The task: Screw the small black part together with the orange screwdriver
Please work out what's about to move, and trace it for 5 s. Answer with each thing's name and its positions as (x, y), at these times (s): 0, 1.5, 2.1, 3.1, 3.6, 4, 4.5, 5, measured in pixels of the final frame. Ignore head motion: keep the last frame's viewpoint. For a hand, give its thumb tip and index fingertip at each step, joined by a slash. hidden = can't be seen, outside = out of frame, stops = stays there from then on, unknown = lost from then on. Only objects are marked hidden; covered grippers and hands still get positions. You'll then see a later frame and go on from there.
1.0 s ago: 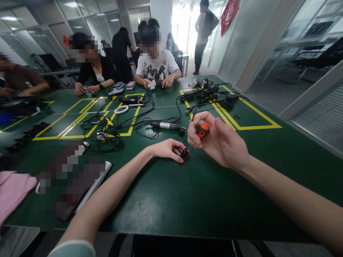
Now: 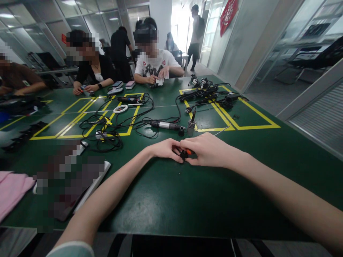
orange and black screwdriver: (190, 153) (186, 170) (216, 126) (196, 131) (197, 127) (190, 127) stops
right hand: (188, 157)/(182, 152) (187, 170)/(186, 174) (198, 128)/(199, 135) (185, 126)/(189, 129) (185, 121)/(188, 118) (187, 119)/(182, 114) (185, 127)/(181, 121) (184, 126)/(178, 118)

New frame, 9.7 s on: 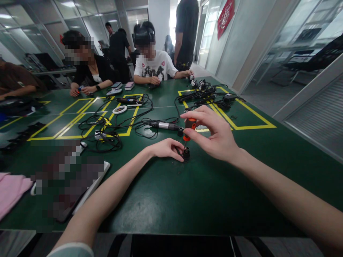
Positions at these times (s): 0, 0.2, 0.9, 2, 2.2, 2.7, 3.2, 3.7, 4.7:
orange and black screwdriver: (189, 129) (189, 128) (189, 128) (190, 128) (190, 126) (189, 137) (198, 131) (193, 135) (192, 136)
left hand: (186, 165)/(186, 157) (185, 165)/(187, 156) (185, 165)/(187, 157) (185, 165)/(185, 158) (184, 164)/(186, 157) (183, 164)/(185, 157) (183, 164)/(187, 155) (185, 164)/(186, 157) (182, 154)/(181, 149)
right hand: (184, 130)/(178, 120) (188, 128)/(178, 115) (185, 128)/(179, 121) (180, 134)/(177, 120) (186, 131)/(179, 109) (181, 133)/(177, 130) (188, 127)/(184, 124) (186, 130)/(177, 128) (185, 131)/(175, 127)

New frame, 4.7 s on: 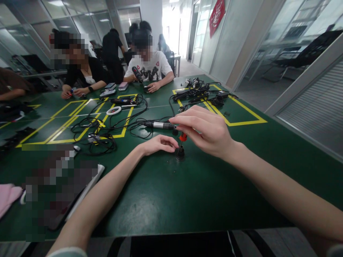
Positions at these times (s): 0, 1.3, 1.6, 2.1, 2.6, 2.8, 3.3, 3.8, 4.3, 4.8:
orange and black screwdriver: (184, 134) (181, 130) (182, 132) (181, 133) (184, 129) (186, 128) (187, 132) (190, 124) (193, 123) (190, 123)
left hand: (177, 153)/(177, 148) (181, 164)/(182, 154) (180, 164)/(183, 155) (184, 160)/(181, 150) stops
right hand: (177, 130)/(167, 126) (173, 124)/(167, 122) (178, 124)/(168, 124) (174, 132)/(164, 129) (183, 127)/(172, 124) (187, 128)/(179, 126) (183, 122)/(178, 127) (182, 120)/(183, 122) stops

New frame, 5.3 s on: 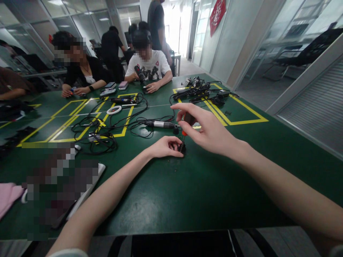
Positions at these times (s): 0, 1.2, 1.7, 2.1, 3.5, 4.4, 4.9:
orange and black screwdriver: (187, 123) (183, 123) (184, 123) (185, 124) (186, 124) (188, 130) (187, 132)
left hand: (186, 159)/(181, 150) (184, 158)/(186, 150) (187, 160)/(184, 151) (184, 161)/(185, 153) (180, 159)/(185, 153) (181, 165)/(184, 156) (184, 165)/(184, 158)
right hand: (181, 123)/(169, 111) (184, 120)/(171, 118) (185, 119)/(171, 112) (180, 120)/(172, 113) (184, 120)/(173, 117) (184, 127)/(171, 124) (184, 130)/(169, 125)

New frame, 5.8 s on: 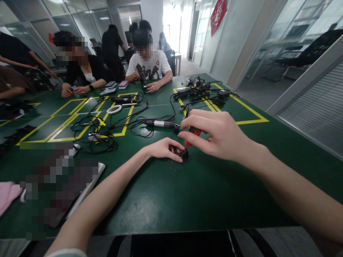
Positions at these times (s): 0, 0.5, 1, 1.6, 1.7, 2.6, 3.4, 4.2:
right hand: (178, 135)/(181, 134) (180, 132)/(176, 129) (183, 130)/(179, 130) (181, 134)/(181, 131) (186, 135)/(180, 130) (181, 135)/(187, 131) (180, 138)/(187, 134) (179, 138)/(188, 139)

